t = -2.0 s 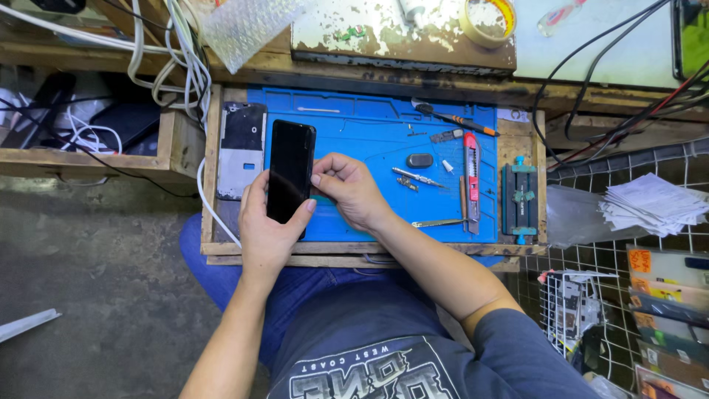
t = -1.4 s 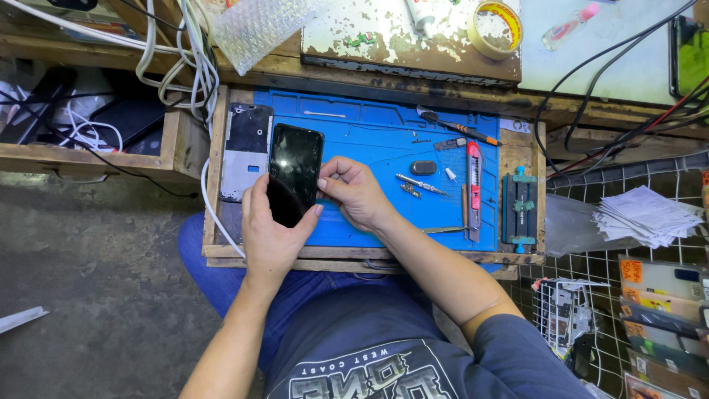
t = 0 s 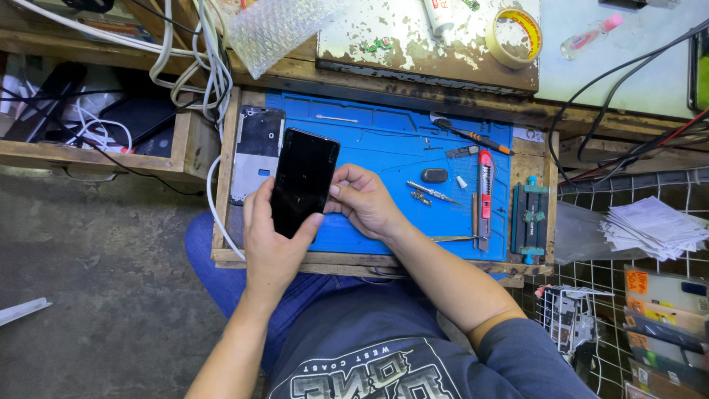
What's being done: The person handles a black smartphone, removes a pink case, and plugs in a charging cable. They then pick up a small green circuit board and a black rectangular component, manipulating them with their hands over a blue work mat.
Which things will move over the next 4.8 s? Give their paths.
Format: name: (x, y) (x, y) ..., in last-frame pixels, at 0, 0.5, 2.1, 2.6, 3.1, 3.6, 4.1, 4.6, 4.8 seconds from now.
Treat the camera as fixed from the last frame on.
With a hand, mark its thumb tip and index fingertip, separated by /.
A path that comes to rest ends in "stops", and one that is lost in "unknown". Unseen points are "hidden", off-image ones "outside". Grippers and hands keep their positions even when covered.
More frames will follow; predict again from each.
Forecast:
black smartphone: (302, 184) (180, 185) hidden (220, 222) (300, 200) (295, 190) (290, 196) (287, 202) (285, 201)
dark phone case with camera cutouts: (133, 120) (133, 120) (133, 120) (133, 120) (133, 120) (155, 128) (72, 136) (84, 180) (100, 193)
white charging cable: (213, 207) (213, 207) (213, 207) (244, 244) (275, 280) (268, 273) (262, 276) stops
left hand: (317, 218)/(272, 178) (225, 220)/(144, 185) unknown
right hand: (334, 186)/(333, 185) (329, 190)/(321, 187) (325, 223)/(314, 216) (314, 245)/(299, 227) (308, 215)/(298, 201) (303, 207)/(292, 192) (299, 214)/(289, 202) (294, 218)/(283, 203) (291, 217)/(280, 202)

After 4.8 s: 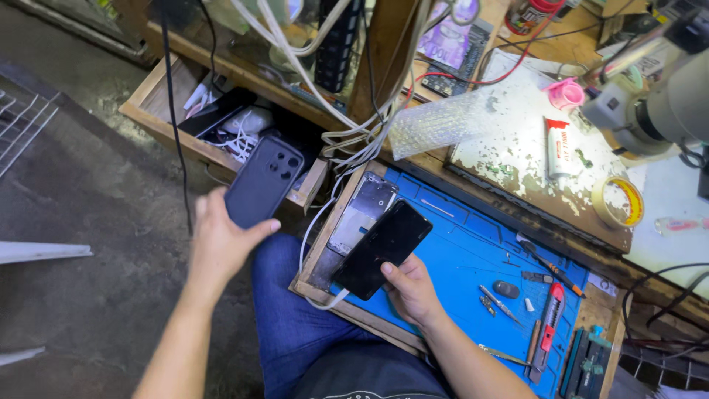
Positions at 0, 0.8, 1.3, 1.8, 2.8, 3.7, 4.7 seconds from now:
black smartphone: (383, 249) (322, 234) (283, 228) (268, 257) (271, 239) (263, 239) (280, 230)
dark phone case with camera cutouts: (264, 182) (303, 218) (270, 234) (265, 265) (267, 248) (258, 253) (269, 239)
white charging cable: (321, 306) (296, 305) (322, 300) hidden hidden hidden hidden
left hand: (277, 225)/(229, 188) (292, 260)/(296, 239) (289, 249)/(285, 221) (252, 260)/(282, 248) (242, 239)/(279, 230) (263, 241)/(291, 238) (250, 232)/(292, 233)
right hand: (385, 265)/(378, 248) (328, 252)/(325, 224) (307, 259)/(320, 219) (290, 308)/(268, 289) (295, 283)/(285, 264) (283, 306)/(274, 286) (297, 289)/(299, 264)

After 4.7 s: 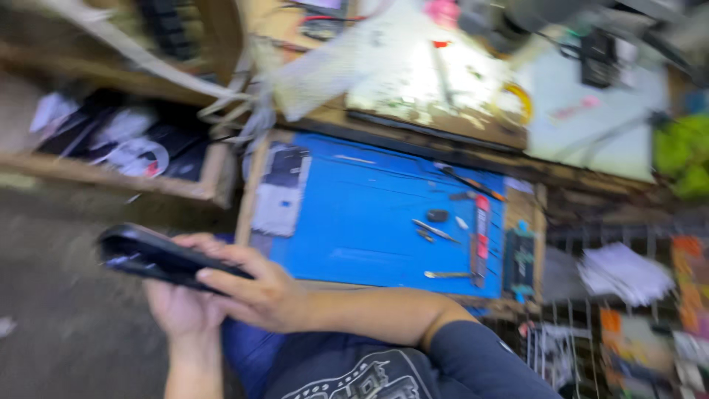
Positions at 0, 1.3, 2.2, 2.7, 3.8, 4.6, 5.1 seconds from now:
black smartphone: (172, 253) (239, 213) (149, 261) (115, 297) (231, 267) (232, 255) (230, 262)
dark phone case with camera cutouts: (168, 265) hidden (150, 163) stops
white charging cable: hidden (276, 289) (233, 288) hidden (276, 272) (274, 262) (273, 267)
slim glossy black phone panel: (58, 130) (58, 130) (58, 130) (58, 130) (55, 139) (60, 117) (73, 121)
left hand: (140, 266)/(193, 249) (228, 212)/(225, 197) (132, 265)/(129, 249) (106, 297)/(97, 290) (94, 136)/(84, 133) (23, 132)/(33, 113) (63, 146)/(53, 138)
right hand: (215, 306)/(203, 282) (266, 247)/(264, 250) (235, 294)/(231, 293) (248, 295)/(236, 277) (248, 288)/(247, 281) (247, 274)/(240, 267) (246, 282)/(233, 268)

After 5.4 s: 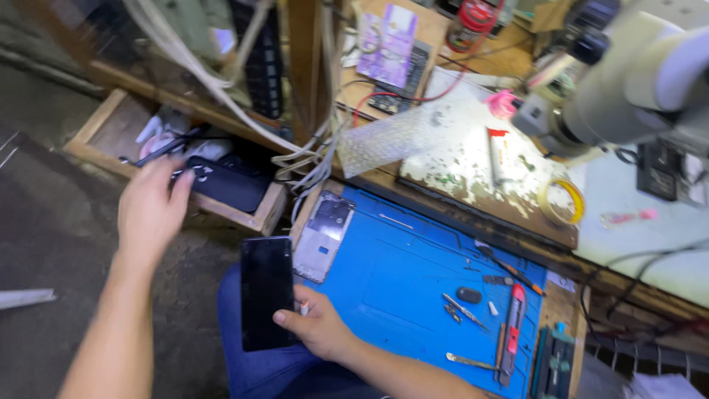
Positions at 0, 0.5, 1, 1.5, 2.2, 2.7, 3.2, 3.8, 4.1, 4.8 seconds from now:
black smartphone: (268, 293) (234, 276) (189, 310) (190, 334) (189, 331) (197, 322) (199, 323) (184, 328) (189, 320) (232, 210)
white charging cable: (304, 308) (297, 295) (271, 327) (252, 335) (259, 342) (254, 340) (263, 334) (269, 331) (269, 329) (215, 289)
left hand: (188, 177)/(180, 163) (237, 281)/(233, 257) (180, 311)/(185, 293) (179, 337)/(189, 316) (183, 337)/(180, 312) (189, 327)/(189, 306) (192, 327)/(191, 304) (199, 334)/(186, 313) (204, 331)/(188, 303) (223, 224)/(213, 175)
right hand: (277, 317)/(269, 299) (282, 307)/(282, 284) (265, 344)/(265, 319) (249, 354)/(238, 348) (263, 357)/(255, 347) (264, 358)/(260, 347) (261, 352)/(268, 327) (265, 342)/(271, 321) (263, 344)/(272, 314) (282, 353)/(280, 321)

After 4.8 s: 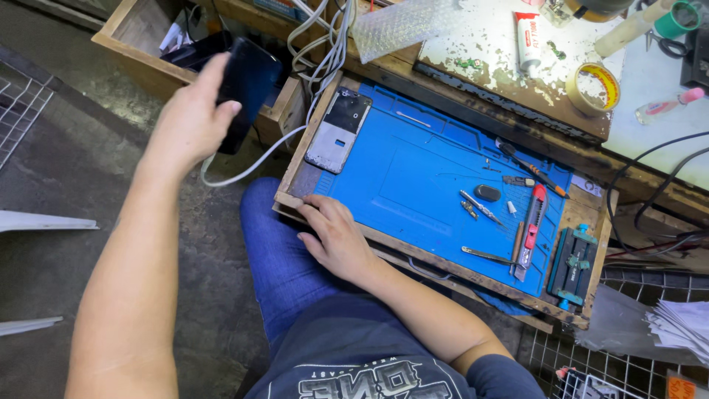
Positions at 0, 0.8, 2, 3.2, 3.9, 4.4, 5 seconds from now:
black smartphone: (244, 93) (241, 76) (326, 63) hidden hidden hidden hidden
white charging cable: (235, 177) (233, 152) (260, 147) stops
small green circuit board: (465, 64) (465, 64) (465, 64) (465, 64) (488, 125) (474, 140) (474, 138)
left hand: (236, 107)/(222, 52) (240, 74)/(220, 62) (483, 142)/(476, 143) (466, 89)/(467, 61) (490, 121)/(502, 106) (482, 137)/(485, 125) (482, 136)/(487, 122)
right hand: (302, 239)/(299, 207) (306, 244)/(300, 219) (490, 135)/(494, 138) (481, 129)/(489, 120) (504, 128)/(504, 117) (493, 134)/(493, 126) (489, 136)/(494, 129)

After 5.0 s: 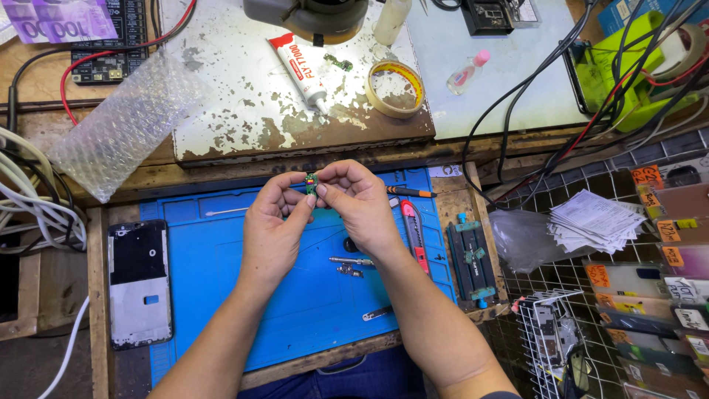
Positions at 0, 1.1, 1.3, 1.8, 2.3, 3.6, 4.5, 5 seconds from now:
left hand: (312, 197)/(308, 177) (313, 198)/(310, 180) (314, 198)/(310, 180) (312, 198)/(308, 179) (308, 194)/(302, 176) (291, 184)/(292, 179) (295, 186)/(293, 175) (299, 187)/(297, 179)

